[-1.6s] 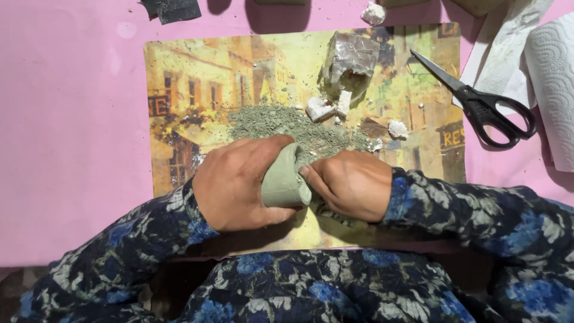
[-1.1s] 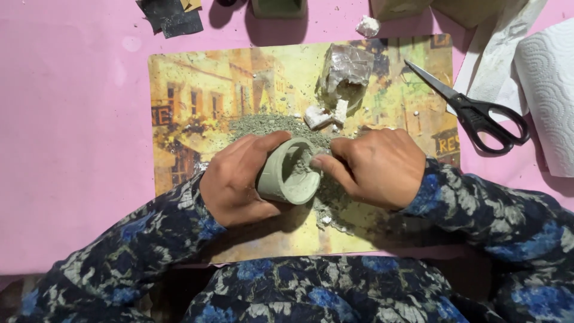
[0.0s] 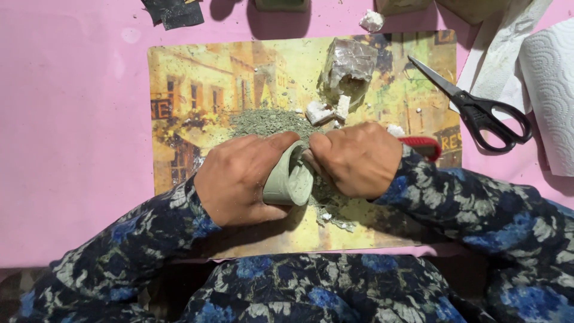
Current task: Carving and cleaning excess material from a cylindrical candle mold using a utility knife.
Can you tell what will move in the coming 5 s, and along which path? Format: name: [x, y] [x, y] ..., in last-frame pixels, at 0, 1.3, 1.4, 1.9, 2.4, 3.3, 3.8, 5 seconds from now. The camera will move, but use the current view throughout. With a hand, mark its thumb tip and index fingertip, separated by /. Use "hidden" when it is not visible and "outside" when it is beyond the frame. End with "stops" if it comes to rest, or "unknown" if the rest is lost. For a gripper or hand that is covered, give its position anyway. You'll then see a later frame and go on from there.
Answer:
pale green cylindrical candle mold: [286, 175] [287, 177] [287, 176] [286, 173] [287, 173] [283, 170] [281, 172] [275, 169]
red utility knife: [405, 147] [418, 155] [413, 141] [410, 147] [411, 147] [419, 149] stops
left hand: [294, 206]/[298, 136] [287, 209]/[301, 139] [287, 209]/[298, 135] [287, 207]/[300, 133] [285, 208]/[301, 135] [279, 205]/[298, 132] [276, 207]/[299, 136] [266, 204]/[300, 143]
right hand: [312, 154]/[334, 152] [316, 166]/[334, 158] [315, 156]/[326, 146] [316, 156]/[325, 147] [315, 158]/[327, 149] [312, 155]/[337, 156] [314, 161]/[338, 158] [315, 163]/[340, 162]

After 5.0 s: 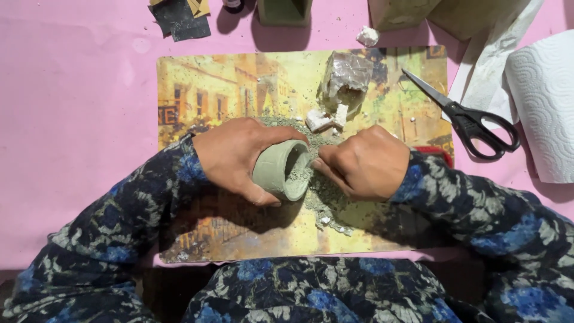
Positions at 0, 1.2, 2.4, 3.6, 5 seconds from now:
pale green cylindrical candle mold: [281, 170] [283, 170] [291, 173] [293, 175] [294, 178]
left hand: [271, 202]/[305, 146] [283, 201]/[303, 141] [293, 207]/[299, 133] [295, 208]/[300, 136] [297, 213]/[301, 139]
right hand: [318, 167]/[342, 166] [313, 167]/[334, 171] [319, 161]/[339, 170] [324, 170]/[349, 177] [312, 175]/[332, 189]

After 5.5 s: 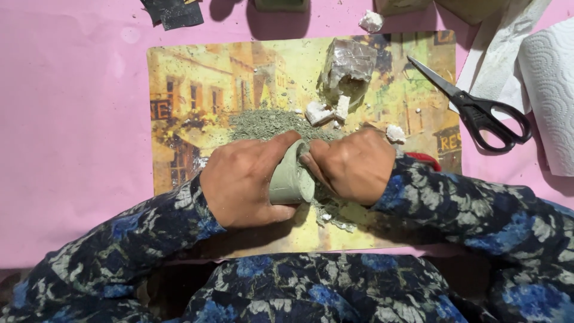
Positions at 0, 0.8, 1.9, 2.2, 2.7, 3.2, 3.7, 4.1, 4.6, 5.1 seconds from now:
red utility knife: [413, 158] hidden hidden hidden [422, 159] [429, 165] [412, 154] [411, 154] [411, 156] [420, 162]
right hand: [305, 159]/[329, 159] [314, 166]/[339, 170] [317, 165]/[341, 173] [310, 162]/[332, 172] [315, 162]/[339, 161] [308, 166]/[332, 171] [309, 164]/[331, 159] [307, 165]/[330, 161] [307, 166]/[330, 162] [309, 170]/[332, 169]

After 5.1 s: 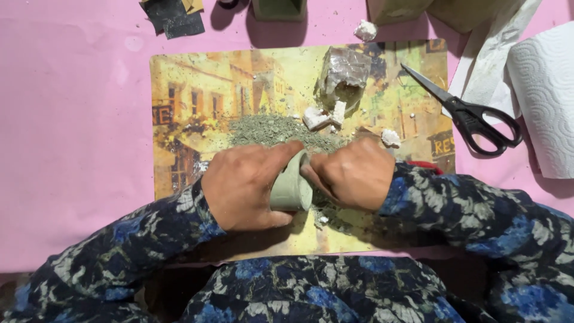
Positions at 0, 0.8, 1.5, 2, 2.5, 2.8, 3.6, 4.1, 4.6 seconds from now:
pale green cylindrical candle mold: [289, 183] [288, 180] [285, 180] [278, 155] [266, 144] [275, 148] [280, 161] [265, 160] [274, 137]
red utility knife: [416, 165] [407, 158] [407, 156] [436, 157] [435, 159] [437, 154] [324, 145] [325, 142] [331, 135]
left hand: [288, 212]/[300, 142] [289, 209]/[300, 144] [286, 209]/[297, 140] [286, 160]/[311, 136] [292, 167]/[309, 157] [295, 189]/[275, 105] [295, 183]/[281, 124] [280, 195]/[278, 123] [297, 165]/[303, 159]
right hand: [308, 174]/[330, 172] [305, 167]/[327, 162] [305, 165]/[331, 161] [321, 171]/[349, 161] [323, 177]/[346, 156] [321, 168]/[352, 155] [328, 154]/[342, 149] [331, 152]/[348, 145] [336, 142]/[356, 138]

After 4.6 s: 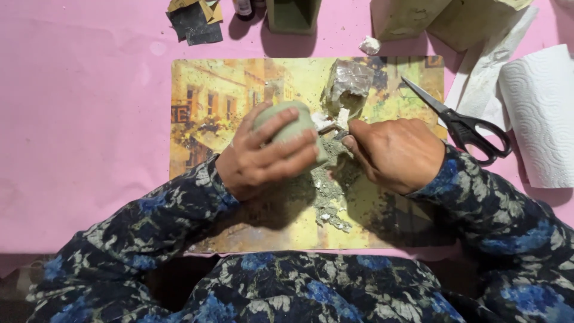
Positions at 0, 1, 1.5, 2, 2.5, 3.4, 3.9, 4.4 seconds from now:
pale green cylindrical candle mold: [289, 135] [285, 157] [289, 160] [295, 167] [299, 163] stops
red utility knife: [341, 137] [335, 140] [334, 147] [424, 144] [430, 165] [423, 159] [423, 158] [429, 168]
left hand: [308, 163]/[316, 155] [299, 197]/[292, 123] [307, 176]/[298, 130] [307, 185]/[306, 131] [308, 180]/[310, 127] [297, 195]/[313, 133] [299, 190]/[314, 132] [298, 190]/[313, 132]
right hand: [346, 143]/[365, 141] [344, 148]/[358, 147] [340, 155]/[360, 156] [329, 146]/[347, 144] [324, 161]/[344, 162] [325, 158]/[340, 152] stops

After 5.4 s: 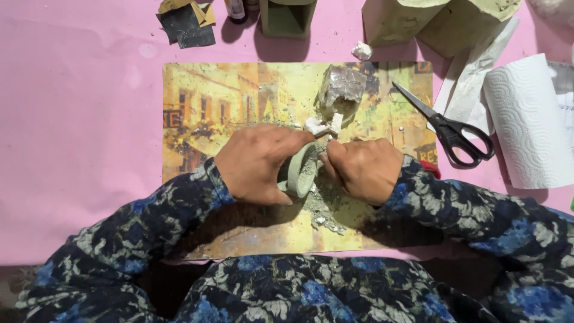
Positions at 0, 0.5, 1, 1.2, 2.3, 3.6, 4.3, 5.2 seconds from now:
red utility knife: [425, 167] [415, 166] [418, 169] [428, 175] [412, 157] [433, 185] [419, 168] [409, 171]
right hand: [325, 160]/[341, 157] [322, 160]/[336, 154] [325, 160]/[337, 154] [325, 166]/[340, 159] [318, 155]/[337, 151] [325, 166]/[344, 167] [317, 154]/[335, 154] [311, 154]/[329, 156]

